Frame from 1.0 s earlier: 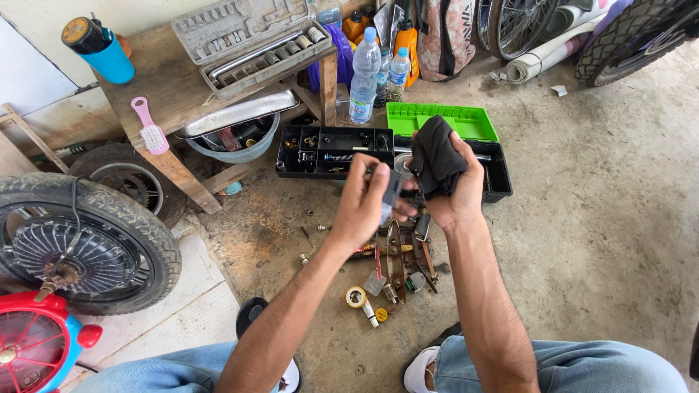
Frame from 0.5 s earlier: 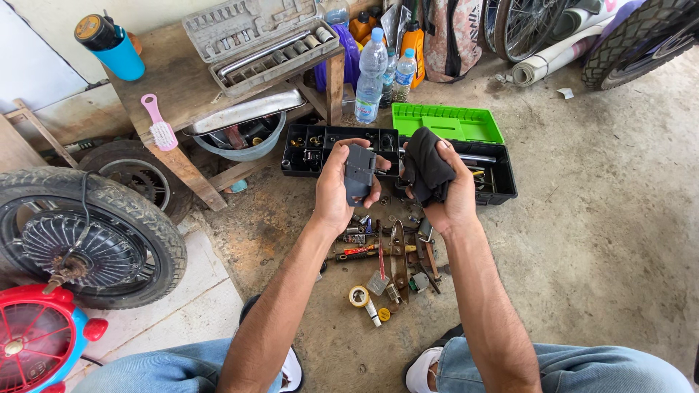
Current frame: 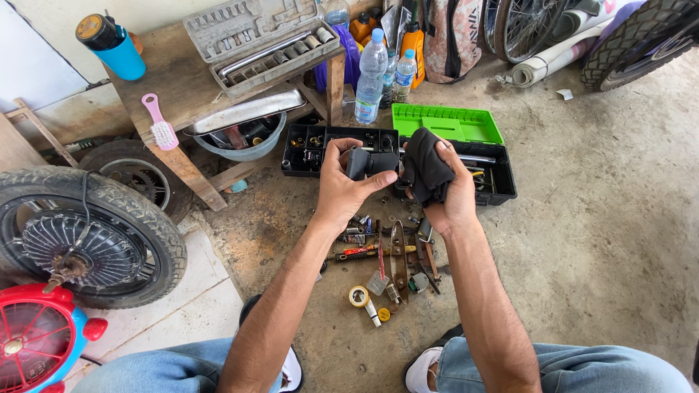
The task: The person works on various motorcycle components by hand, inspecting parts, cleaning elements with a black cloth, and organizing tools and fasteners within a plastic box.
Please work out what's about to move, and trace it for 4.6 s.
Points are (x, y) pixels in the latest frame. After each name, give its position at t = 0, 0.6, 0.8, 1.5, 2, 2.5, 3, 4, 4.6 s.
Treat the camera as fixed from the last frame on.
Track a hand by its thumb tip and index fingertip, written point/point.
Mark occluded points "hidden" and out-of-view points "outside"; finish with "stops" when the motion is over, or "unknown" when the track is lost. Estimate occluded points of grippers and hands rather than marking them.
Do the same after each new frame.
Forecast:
black cloth: (427, 166) (383, 169) (369, 185) (400, 193) (448, 236) stops
dark grey plastic holder part: (368, 164) (361, 167) (355, 179) (345, 171) (362, 198) (366, 193) (370, 180) (380, 208) (407, 179)
left hand: (390, 172)/(363, 145) (358, 152)/(383, 153) (346, 152)/(374, 155) (337, 150)/(352, 154) (356, 177)/(369, 184) (359, 169)/(376, 179) (362, 169)/(375, 173) (372, 209)/(367, 208) (398, 178)/(394, 173)
right hand: (443, 144)/(425, 137) (378, 169)/(386, 145) (362, 187)/(365, 164) (404, 187)/(399, 174) (441, 235)/(456, 227) (409, 183)/(403, 182) (383, 181)/(384, 175) (379, 213)/(378, 201) (422, 176)/(421, 174)

